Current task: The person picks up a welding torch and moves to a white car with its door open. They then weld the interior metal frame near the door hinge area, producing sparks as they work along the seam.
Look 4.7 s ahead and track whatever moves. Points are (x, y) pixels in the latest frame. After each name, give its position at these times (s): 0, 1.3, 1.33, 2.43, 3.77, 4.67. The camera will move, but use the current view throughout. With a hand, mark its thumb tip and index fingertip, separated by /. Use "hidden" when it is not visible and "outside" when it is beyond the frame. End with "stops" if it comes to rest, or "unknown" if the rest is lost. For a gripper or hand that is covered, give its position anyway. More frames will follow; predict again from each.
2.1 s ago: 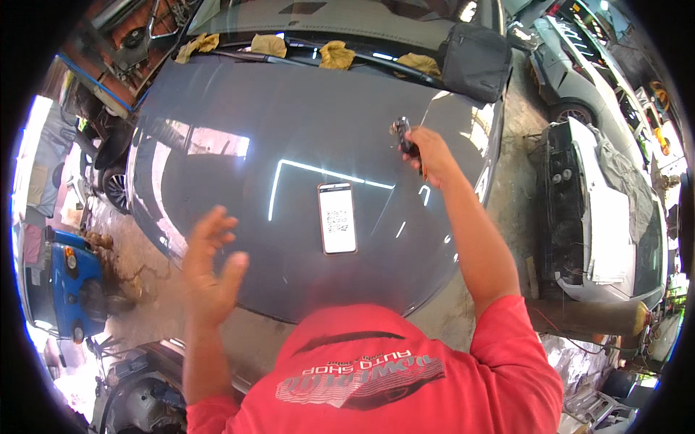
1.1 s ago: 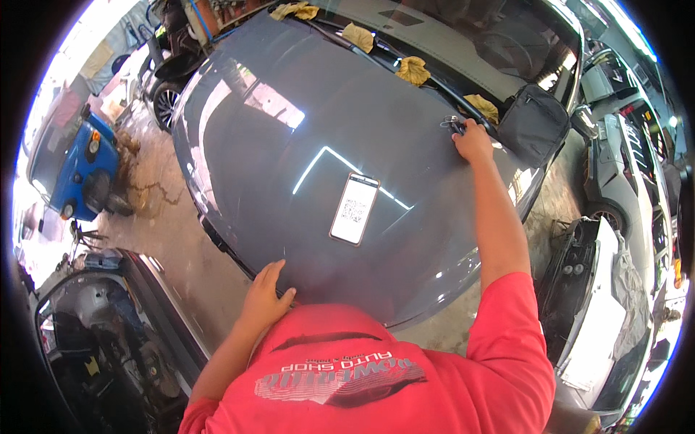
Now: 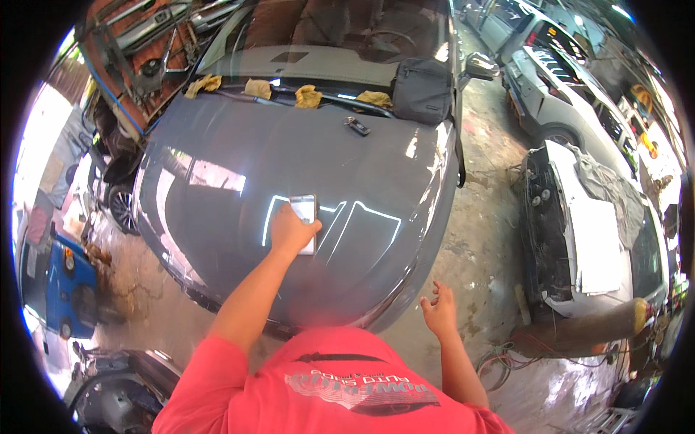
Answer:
smartphone: (303, 224) (400, 179) (404, 161) (348, 118) hidden hidden
left hand: (316, 224)/(291, 213) (364, 249)/(341, 235) (365, 246)/(342, 232) (358, 283)/(334, 280) outside outside
right hand: (421, 302)/(435, 282) (403, 184)/(387, 199) (405, 173)/(389, 187) (341, 137)/(339, 125) outside outside

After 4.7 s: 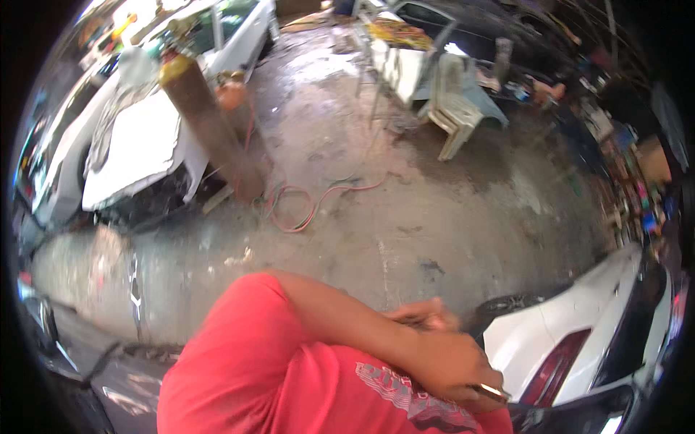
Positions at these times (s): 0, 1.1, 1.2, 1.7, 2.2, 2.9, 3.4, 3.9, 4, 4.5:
brass welding torch with hoses: hidden hidden hidden (399, 22) (400, 38) hidden hidden hidden (474, 338) (486, 431)
left hand: (469, 389)/(486, 379) (343, 79)/(345, 83) (351, 66)/(353, 70) (386, 22)/(385, 24) (403, 41)/(398, 42) (432, 44)/(432, 50) (426, 147)/(427, 146) (423, 309)/(427, 307) (424, 343)/(429, 340) (452, 430)/(458, 428)
right hand: (448, 283)/(395, 297) (424, 204)/(429, 210) (423, 188)/(427, 194) (439, 169)/(439, 175) (363, 168)/(363, 178) (356, 184)/(359, 195) (298, 216)/(295, 228) (290, 277)/(286, 282) (297, 306)/(291, 312) (328, 422)/(325, 424)

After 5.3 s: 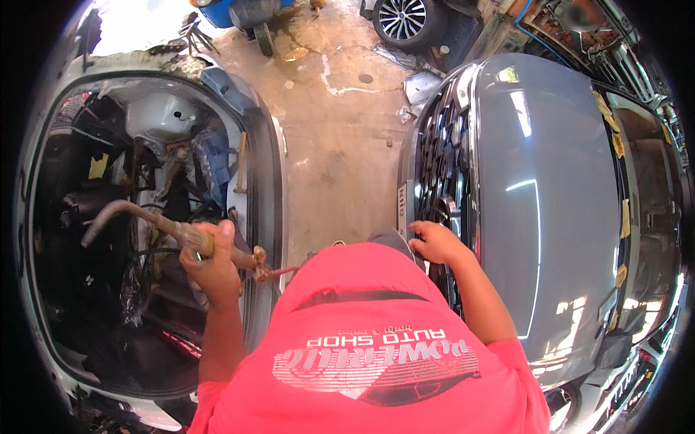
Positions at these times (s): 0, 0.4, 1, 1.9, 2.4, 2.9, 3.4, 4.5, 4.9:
brass welding torch with hoses: (179, 231) (196, 45) outside outside (192, 6) (175, 2) (159, 21) (138, 55) (133, 66)
silver-blue car door: hidden hidden hidden (114, 84) (114, 84) (109, 86) (113, 70) (102, 60) (102, 60)
small gold lighter: hidden hidden hidden (240, 23) (203, 35) (164, 45) (137, 54) (138, 75) (145, 72)
left hand: (225, 224)/(220, 235) (209, 19)/(212, 34) outside (242, 18)/(241, 22) (202, 33)/(201, 36) (122, 74)/(120, 87) (134, 52)/(135, 57) (137, 73)/(137, 77) (144, 71)/(144, 75)
right hand: (410, 243)/(411, 228) (383, 91)/(381, 83) outside outside outside outside outside/(176, 2) (153, 31)/(152, 33) (140, 42)/(139, 46)

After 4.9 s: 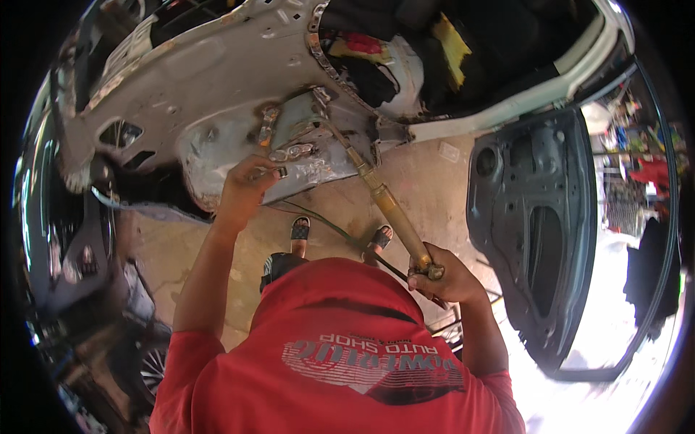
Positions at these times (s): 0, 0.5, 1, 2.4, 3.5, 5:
brass welding torch with hoses: (383, 197) (410, 186) (410, 181) (402, 180) (394, 182) (404, 181)
small gold lighter: (271, 174) (331, 172) (341, 152) (335, 164) (333, 151) (332, 177)
left hand: (276, 174)/(274, 165) (321, 162)/(334, 162) (318, 133)/(346, 145) (312, 149)/(335, 150) (310, 132)/(341, 144) (313, 159)/(337, 167)
right hand: (410, 282)/(414, 268) (456, 254)/(456, 240) (454, 249)/(458, 236) (440, 251)/(446, 236) (438, 252)/(441, 236) (438, 250)/(439, 235)

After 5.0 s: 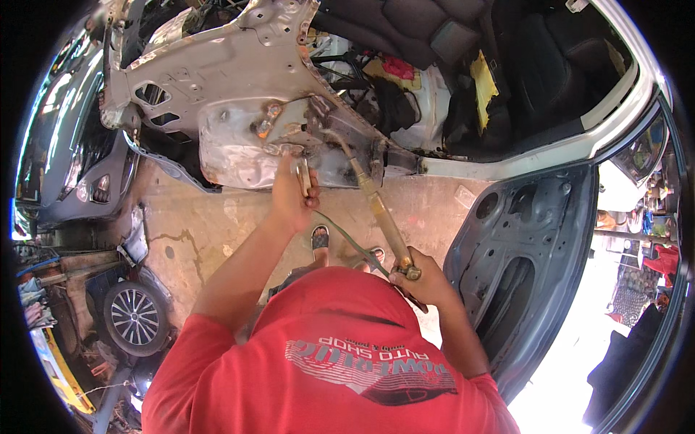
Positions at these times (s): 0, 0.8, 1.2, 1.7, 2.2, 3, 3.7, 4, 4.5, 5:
brass welding torch with hoses: (375, 201) (362, 202) (364, 203) (402, 215) (381, 212) (380, 214) (375, 219) (380, 213) (369, 212) (381, 199)
small gold lighter: (304, 178) (305, 152) (302, 160) (332, 164) (320, 168) (317, 177) (310, 169) (316, 178) (296, 130) (307, 145)
left hand: (292, 158)/(310, 170) (291, 135)/(311, 147) (285, 141)/(306, 149) (319, 149)/(339, 165) (308, 149)/(325, 165) (304, 155)/(322, 169) (298, 154)/(317, 166) (300, 158)/(320, 171) (293, 110)/(305, 118) (289, 118)/(317, 137)
right hand: (388, 278)/(396, 265) (385, 281)/(394, 268) (392, 276)/(399, 259) (412, 283)/(418, 273) (403, 290)/(410, 277) (395, 291)/(405, 278) (395, 292)/(402, 281) (395, 288)/(404, 278) (401, 298)/(406, 284) (399, 287)/(405, 273)

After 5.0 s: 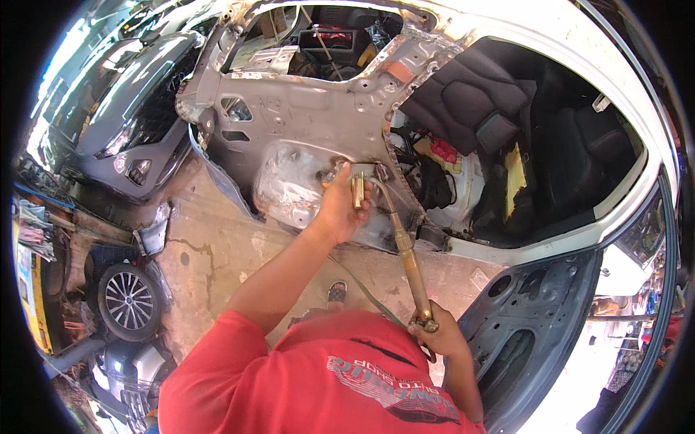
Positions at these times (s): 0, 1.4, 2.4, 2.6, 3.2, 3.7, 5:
brass welding torch with hoses: (406, 250) (402, 248) (406, 244) (408, 246) (399, 244) (393, 242) (402, 238)
small gold lighter: (357, 191) (354, 192) (351, 222) (382, 248) (393, 243) (384, 226) (399, 226)
left hand: (347, 165)/(366, 186) (345, 173)/(361, 188) (345, 200)/(358, 206) (385, 248)/(391, 250) (402, 250)/(391, 252) (397, 235)/(390, 235) (411, 239)/(401, 243)
right hand: (410, 328)/(417, 317) (409, 328)/(415, 317) (408, 326)/(415, 315) (409, 325)/(414, 308) (389, 295)/(393, 296) (382, 277)/(385, 280) (399, 276)/(400, 271)

